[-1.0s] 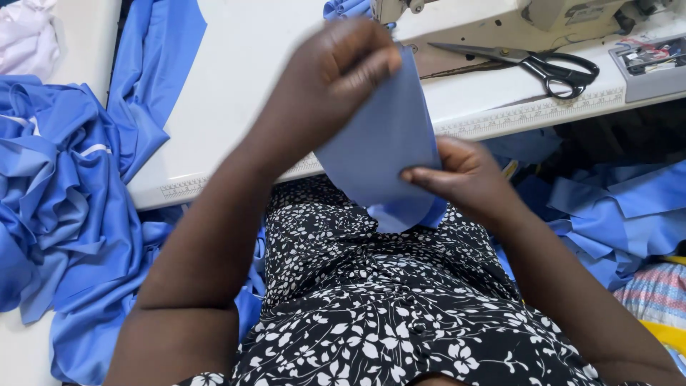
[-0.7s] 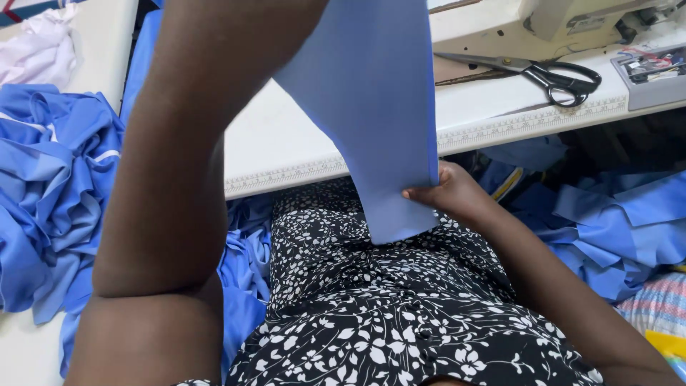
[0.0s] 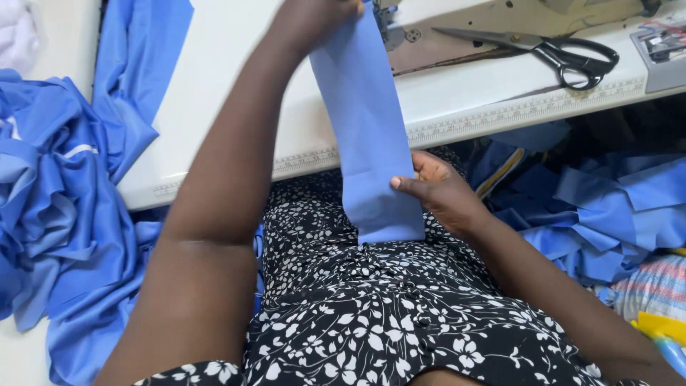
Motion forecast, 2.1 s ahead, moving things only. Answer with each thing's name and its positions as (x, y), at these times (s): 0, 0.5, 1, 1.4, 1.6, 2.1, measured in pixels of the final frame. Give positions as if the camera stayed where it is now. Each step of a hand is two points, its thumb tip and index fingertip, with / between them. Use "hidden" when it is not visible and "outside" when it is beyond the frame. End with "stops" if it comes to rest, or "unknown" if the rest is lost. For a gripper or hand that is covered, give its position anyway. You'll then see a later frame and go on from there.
blue fabric strip: (367, 118) (379, 118) (386, 117) (382, 112) (382, 112) (393, 112)
left hand: (350, 13)/(350, 15) (385, 49)/(382, 49) (397, 75)/(389, 59) (392, 66)/(389, 41) (391, 66)/(389, 39) (391, 98)/(398, 80)
right hand: (387, 179)/(383, 157) (402, 176)/(396, 165) (401, 163)/(393, 157) (400, 157)/(391, 154) (400, 155)/(390, 155) (394, 156)/(395, 167)

